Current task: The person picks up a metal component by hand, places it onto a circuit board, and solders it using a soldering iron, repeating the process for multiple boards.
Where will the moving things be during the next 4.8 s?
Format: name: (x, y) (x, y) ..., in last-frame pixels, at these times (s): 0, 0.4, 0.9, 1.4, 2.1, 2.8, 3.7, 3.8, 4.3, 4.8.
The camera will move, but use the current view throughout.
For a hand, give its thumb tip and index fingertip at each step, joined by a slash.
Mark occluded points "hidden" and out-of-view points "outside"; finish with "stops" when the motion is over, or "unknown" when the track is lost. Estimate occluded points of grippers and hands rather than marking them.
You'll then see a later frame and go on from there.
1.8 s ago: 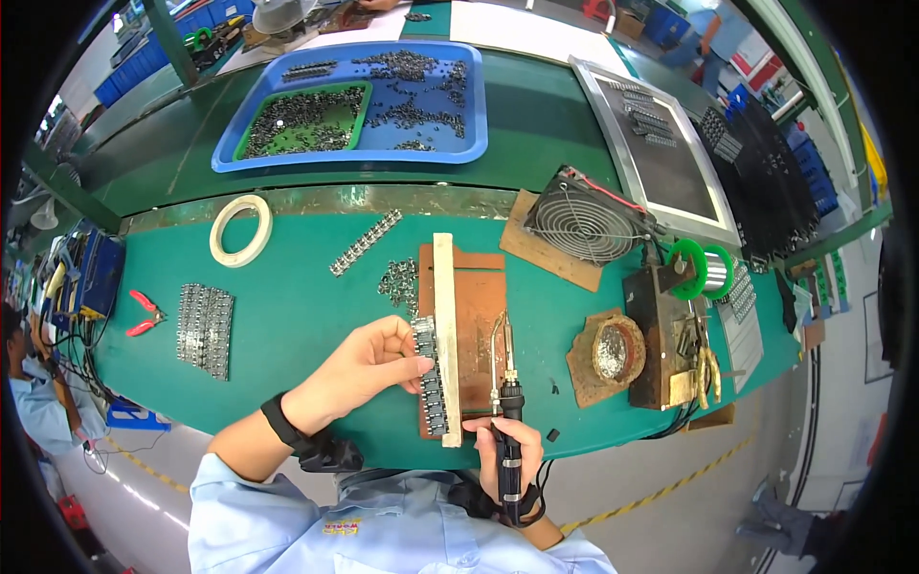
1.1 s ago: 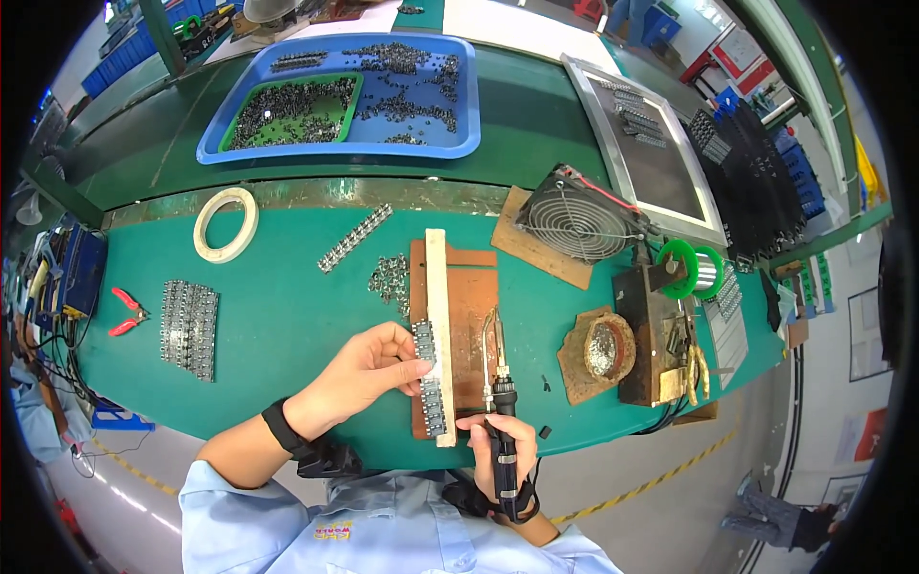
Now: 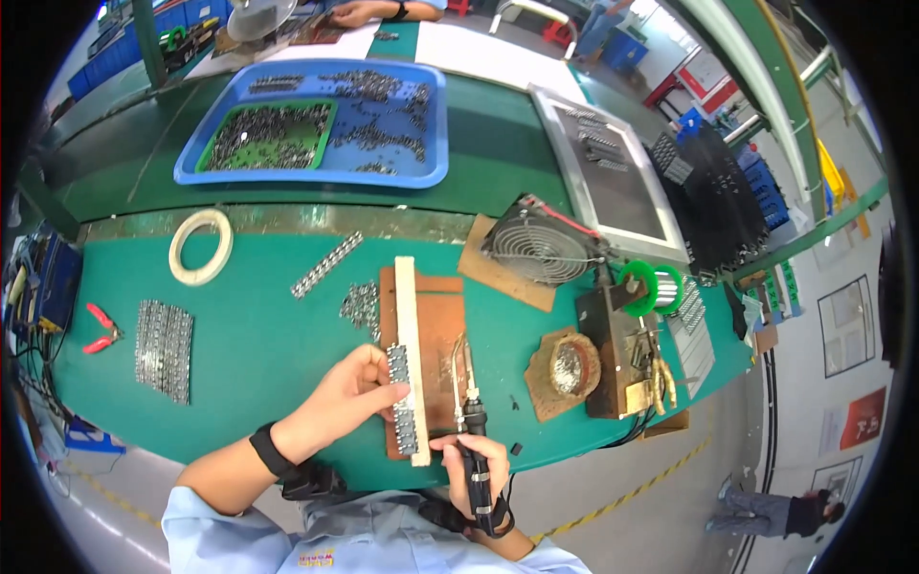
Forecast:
soldering iron with black handle: (475, 426) (476, 427) (476, 428) (477, 426) (449, 425) (419, 423) (469, 431) (487, 427) (502, 415) (503, 414)
long circuit board strip: (402, 399) (404, 400) (395, 394) (401, 396) (396, 391) (383, 359) (401, 394) stops
left hand: (404, 386)/(394, 379) (406, 402)/(395, 399) (397, 394)/(386, 392) (403, 396)/(392, 395) (401, 385)/(393, 383) (392, 342)/(383, 353) (380, 320)/(370, 330) (347, 299)/(339, 305) (364, 311)/(375, 286) (364, 364)/(370, 344)
right hand: (445, 447)/(463, 435) (447, 450)/(466, 437) (446, 451)/(465, 439) (446, 451)/(467, 437) (424, 450)/(437, 441) (414, 438)/(408, 431) (450, 445)/(463, 432) (461, 446)/(476, 431) (471, 442)/(490, 429) (477, 442)/(495, 428)

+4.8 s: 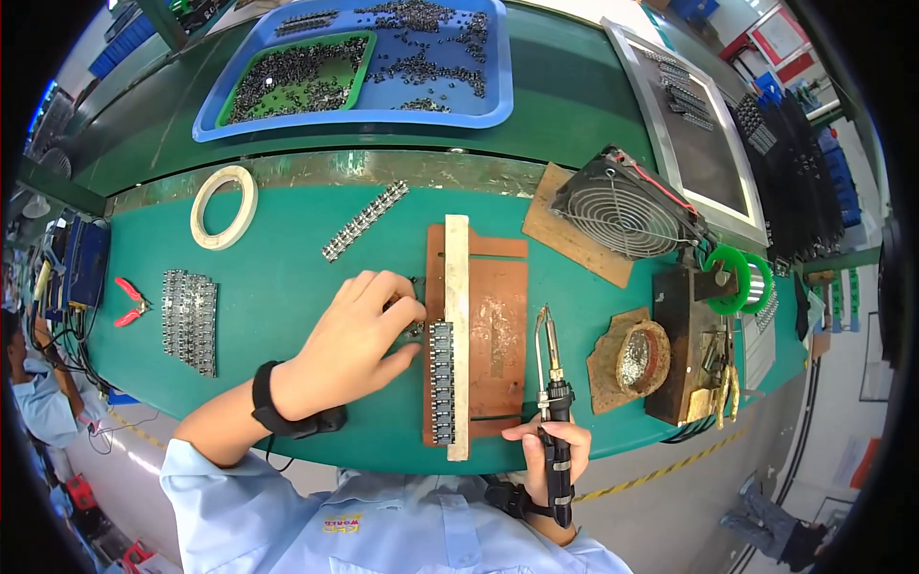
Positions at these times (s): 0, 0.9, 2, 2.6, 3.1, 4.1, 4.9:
small metal component: hidden hidden hidden (387, 286) (405, 411) (424, 330) (432, 324)
left hand: (404, 340)/(412, 319) (413, 295)/(415, 290) (387, 300)/(398, 289) (374, 287)/(375, 291) (393, 411)/(405, 405) (411, 332)/(421, 327) (422, 329)/(426, 318)

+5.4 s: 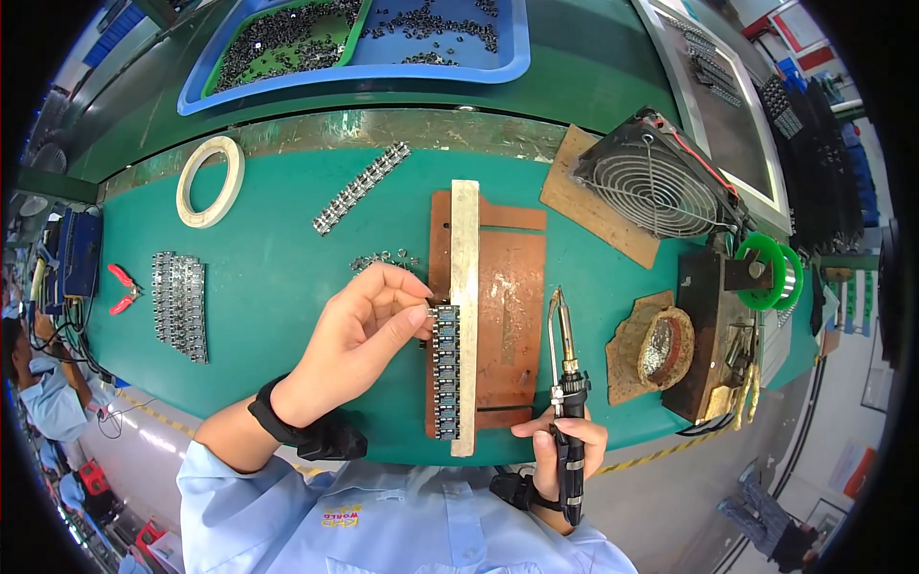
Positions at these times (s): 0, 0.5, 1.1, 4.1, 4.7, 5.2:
soldering iron with black handle: (573, 400) (572, 400) (578, 403) (519, 412) (522, 406) (521, 404)
left hand: (421, 313)/(424, 295) (426, 312)/(430, 301) (422, 313)/(430, 322) unknown
right hand: (533, 431)/(559, 420) (535, 432)/(561, 422) (539, 437)/(570, 417) (502, 455)/(544, 419) (506, 457)/(547, 411) (506, 447)/(545, 412)

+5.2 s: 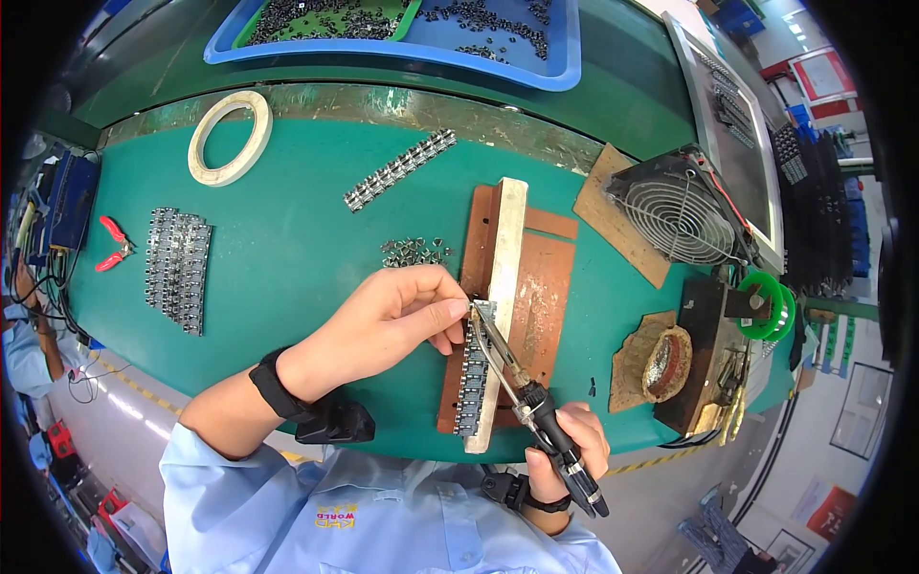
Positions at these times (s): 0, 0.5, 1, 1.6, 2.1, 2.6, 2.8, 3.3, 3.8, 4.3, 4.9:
soldering iron with black handle: (537, 405) (637, 447) (590, 418) (574, 414) (572, 411) (572, 411) (571, 409) (572, 409) (569, 412) (565, 415) (527, 425)
small metal component: hidden hidden hidden hidden (443, 319) (443, 323) (447, 326) (456, 325) (456, 320) (460, 321) (467, 322)
left hand: (465, 306)/(463, 322) (463, 306)/(464, 321) (410, 289)/(405, 285) (425, 333)/(433, 324) (435, 331)/(439, 312) (431, 324)/(440, 317) (435, 327)/(438, 306) (447, 329)/(450, 281) (448, 325)/(448, 291) stops
right hand: (518, 446)/(561, 414) (598, 468)/(636, 453) (562, 447)/(606, 428) (541, 443)/(580, 428) stops

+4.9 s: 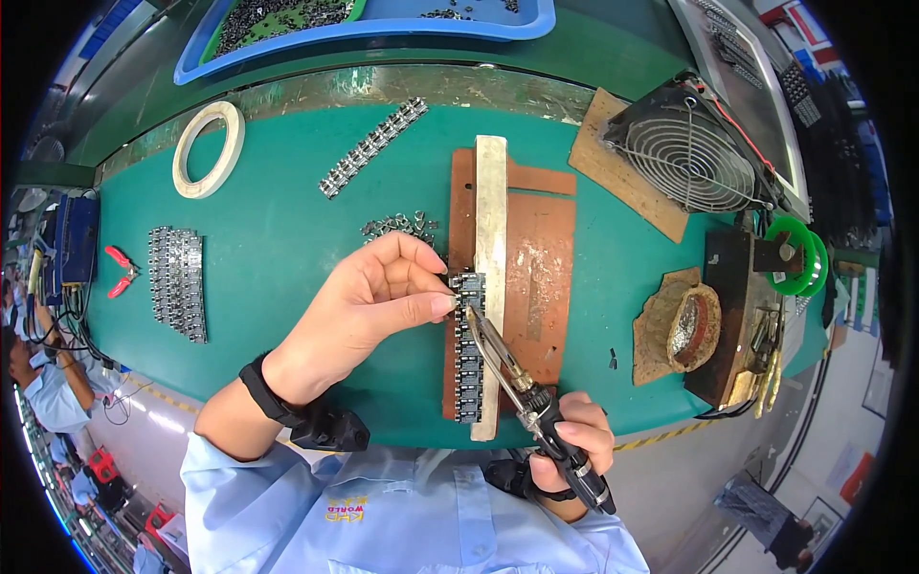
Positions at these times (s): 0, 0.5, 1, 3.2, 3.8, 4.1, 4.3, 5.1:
soldering iron with black handle: (537, 406) (535, 408) (531, 407) (563, 393) (577, 388) stops
small metal component: hidden hidden hidden hidden hidden hidden (426, 279) (433, 302)
left hand: (443, 304)/(439, 273) (444, 302)/(437, 272) (444, 301)/(437, 271) (445, 302)/(438, 270) (385, 277)/(383, 268) (400, 296)/(402, 280) (410, 282)/(414, 270) (423, 304)/(425, 296)
right hand: (517, 457)/(560, 424) (516, 458)/(557, 424) (513, 458)/(553, 422) (538, 457)/(574, 410) (558, 449)/(595, 400) (558, 450)/(597, 401) (558, 449)/(596, 401) (552, 441)/(590, 405)

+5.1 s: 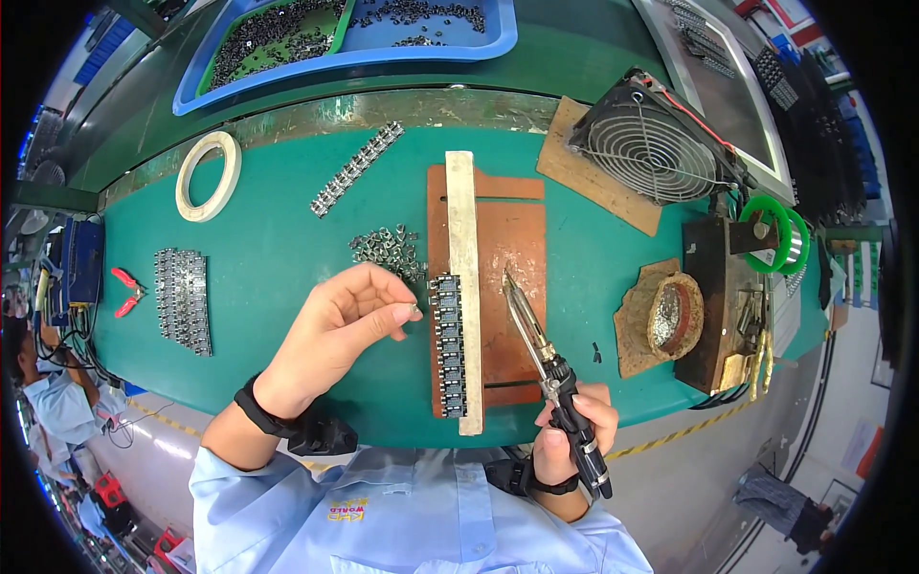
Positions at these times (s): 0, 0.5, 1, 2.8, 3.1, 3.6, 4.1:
soldering iron with black handle: (557, 382) (534, 395) (522, 397) (523, 398) (528, 403) (543, 402) (659, 408)
small metal component: (416, 306) (435, 300) stops
left hand: (407, 308)/(409, 301) (426, 305)/(425, 313) stops
right hand: (540, 434)/(575, 397) (521, 445)/(556, 406) (509, 446)/(545, 410) (507, 450)/(544, 412) (511, 453)/(547, 417) (524, 454)/(564, 418) (632, 426)/(659, 417)

